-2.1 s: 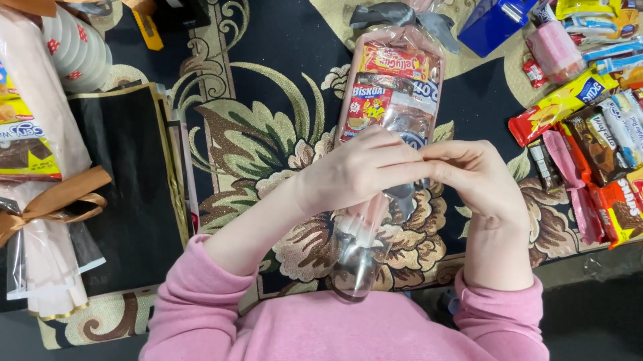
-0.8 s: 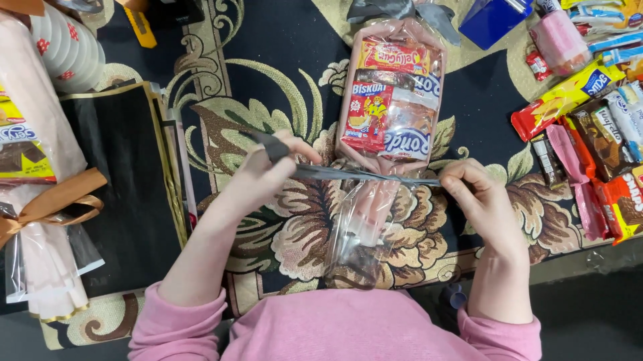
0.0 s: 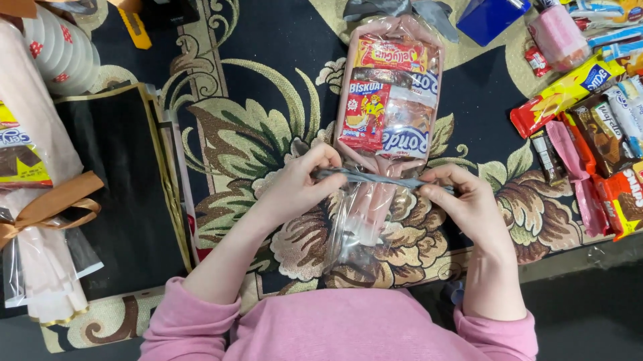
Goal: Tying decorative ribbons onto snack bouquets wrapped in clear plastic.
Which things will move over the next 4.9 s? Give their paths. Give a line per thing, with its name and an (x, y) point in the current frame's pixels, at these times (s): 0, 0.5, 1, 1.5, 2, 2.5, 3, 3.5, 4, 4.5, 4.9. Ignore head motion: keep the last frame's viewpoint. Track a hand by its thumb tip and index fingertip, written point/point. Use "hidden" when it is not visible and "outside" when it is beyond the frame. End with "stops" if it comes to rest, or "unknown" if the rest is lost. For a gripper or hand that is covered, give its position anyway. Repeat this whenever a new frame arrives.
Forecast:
gray satin ribbon: (376, 178) (376, 185) (377, 189) (377, 191) (384, 187) (385, 181) (386, 178) (396, 185) (388, 186) stops
left hand: (339, 177)/(340, 173) (322, 191)/(349, 173) (338, 194)/(354, 185) (340, 181)/(354, 182) (348, 171)/(364, 169) (329, 168)/(340, 169) (306, 178)/(312, 180) (342, 188)/(379, 178) (358, 190)/(359, 187) (359, 191)/(364, 186) (371, 197)/(375, 180)
right hand: (422, 189)/(422, 177) (425, 201)/(406, 185) (417, 194)/(405, 182) (414, 189)/(406, 187) (403, 187)/(403, 179) (435, 183)/(430, 179) (447, 176)/(444, 175) (431, 185)/(438, 156) (412, 187)/(421, 182) (402, 187)/(406, 179) (404, 190)/(407, 174)

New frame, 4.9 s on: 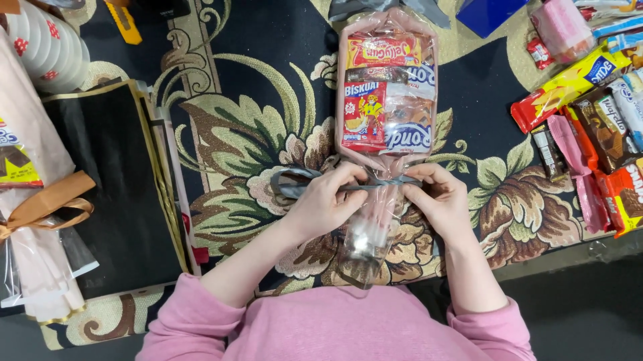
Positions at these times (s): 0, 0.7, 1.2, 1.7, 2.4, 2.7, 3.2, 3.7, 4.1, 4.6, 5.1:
gray satin ribbon: (385, 182) (387, 178) (385, 174) (385, 174) (406, 161) (396, 156) (398, 160) (395, 163) (401, 173) stops
left hand: (367, 195)/(370, 178) (353, 181)/(362, 186) (335, 177)/(345, 184) (350, 174)/(352, 189) (396, 161)/(406, 155) (389, 157)/(400, 144) (391, 156)/(398, 157) (383, 151)/(390, 153) (393, 176)/(398, 172) (395, 188)/(404, 182) (397, 196)/(404, 186)
right hand: (400, 187)/(403, 171) (415, 177)/(417, 169) (429, 172)/(431, 170) (443, 178)/(442, 182) (412, 157)/(425, 151) (397, 161)/(400, 153) (411, 163)/(409, 141) (407, 169)/(412, 165) (386, 172)/(397, 159) (390, 169)/(386, 162) (409, 181)/(404, 179)

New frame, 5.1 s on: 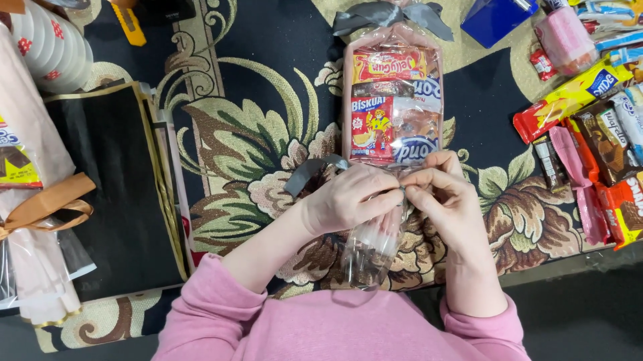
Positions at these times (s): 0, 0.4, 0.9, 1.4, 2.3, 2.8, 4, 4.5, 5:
Biskuat and Ronde snack bouquet: (394, 114) (394, 114) (397, 112) (397, 112) (396, 112) (386, 114) (371, 67) (386, 64) (387, 63)
gray satin ribbon: (404, 185) (413, 188) (406, 185) (406, 186) (398, 187) (366, 183) (310, 126) (320, 126) (322, 124)
gray satin ribbon: (397, 14) (397, 14) (397, 14) (397, 14) (397, 14) (397, 14) outside outside outside
left hand: (400, 205)/(407, 195) (394, 198)/(389, 198) (365, 193)/(361, 189) (379, 221)/(370, 234) (354, 179)/(352, 186) (325, 169)/(320, 157) (262, 167)/(258, 153) (292, 177)/(288, 175) (317, 184)/(314, 186)
right hand: (412, 190)/(406, 187) (440, 181)/(439, 182) (447, 183)/(444, 174) (444, 175)/(447, 170) (460, 181)/(482, 164) (451, 121)/(445, 108) (416, 61)/(393, 53) (425, 71)/(399, 55) (424, 72)/(400, 55)

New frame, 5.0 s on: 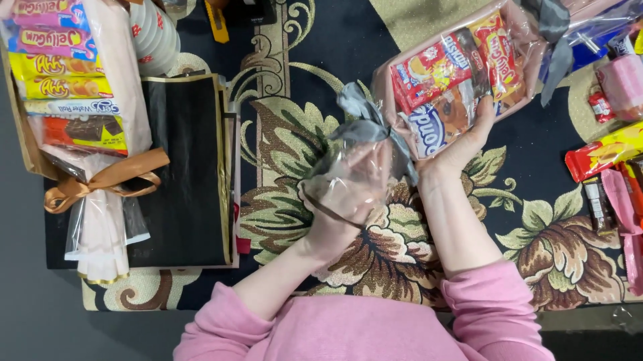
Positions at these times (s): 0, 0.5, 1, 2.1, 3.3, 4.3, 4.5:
Biskuat and Ronde snack bouquet: (454, 84) (463, 83) (466, 89) (427, 147) (436, 140) stops
snack bouquet with copper bows: (67, 86) (67, 86) (67, 86) (67, 86) (67, 86) (50, 88) (53, 89)
gray satin ribbon: (380, 132) (387, 135) (382, 156) (393, 223) (396, 215) stops
gray satin ribbon: (553, 22) (573, 12) (590, 18) (475, 51) (460, 50) (447, 50) (445, 53)
left hand: (366, 189)/(363, 190) (335, 183)/(335, 175) (324, 199)/(326, 203) (403, 77)/(413, 64) outside outside/(44, 56) outside/(53, 77)
right hand: (492, 96)/(462, 78) (509, 87)/(477, 79) (508, 90)/(475, 82) (518, 109)/(489, 89) (509, 106)/(484, 81) (501, 107)/(476, 80) (502, 107)/(477, 82)

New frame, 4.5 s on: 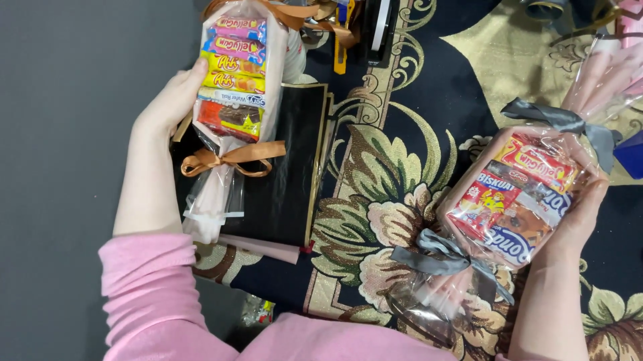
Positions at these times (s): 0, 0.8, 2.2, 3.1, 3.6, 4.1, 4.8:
Biskuat and Ronde snack bouquet: (515, 200) (520, 209) (526, 224) (527, 227) (532, 223) stops
snack bouquet with copper bows: (234, 80) (281, 59) (439, 188) (437, 176) (455, 179) stops
gray satin ribbon: (459, 260) (487, 273) (500, 287) (509, 301) (515, 298) stops
gray satin ribbon: (573, 122) (586, 127) (587, 162) (587, 162) (587, 162) (575, 158) (604, 155)
left hand: (205, 55)/(223, 72) outside (433, 127)/(426, 128) (410, 120)/(409, 123) (454, 126)/(457, 128) (507, 151)/(505, 159) (549, 129)/(536, 140)
right hand: (601, 182)/(573, 157) (598, 167)/(578, 160) (475, 170)/(491, 140) (583, 168)/(575, 162) (593, 166)/(579, 168) (568, 164)/(559, 174) (604, 149)/(603, 161)

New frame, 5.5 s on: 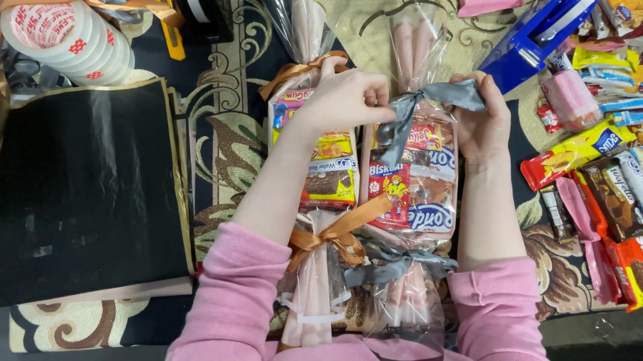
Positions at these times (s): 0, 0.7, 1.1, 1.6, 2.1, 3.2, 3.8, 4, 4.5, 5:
gray satin ribbon: (418, 96) (415, 99) (416, 102) (450, 93) (454, 88) (453, 89) (454, 88) (451, 90) (452, 96) (473, 82)
left hand: (395, 111)/(377, 111) (393, 89)/(378, 86) (382, 90)/(375, 93) (452, 71)/(441, 80) (448, 68)/(442, 73) (449, 65)/(443, 76) (443, 76)/(452, 76) (440, 67)/(443, 74) (439, 68)/(444, 67) (470, 103)/(446, 95)
right hand: (487, 77)/(469, 83) (481, 80)/(467, 91) (463, 88)/(461, 94) (468, 80)/(486, 61) (472, 79)/(477, 73) (478, 75)/(468, 89) (494, 74)/(490, 60) (483, 75)/(484, 62) (464, 83)/(459, 93) (475, 77)/(467, 78)

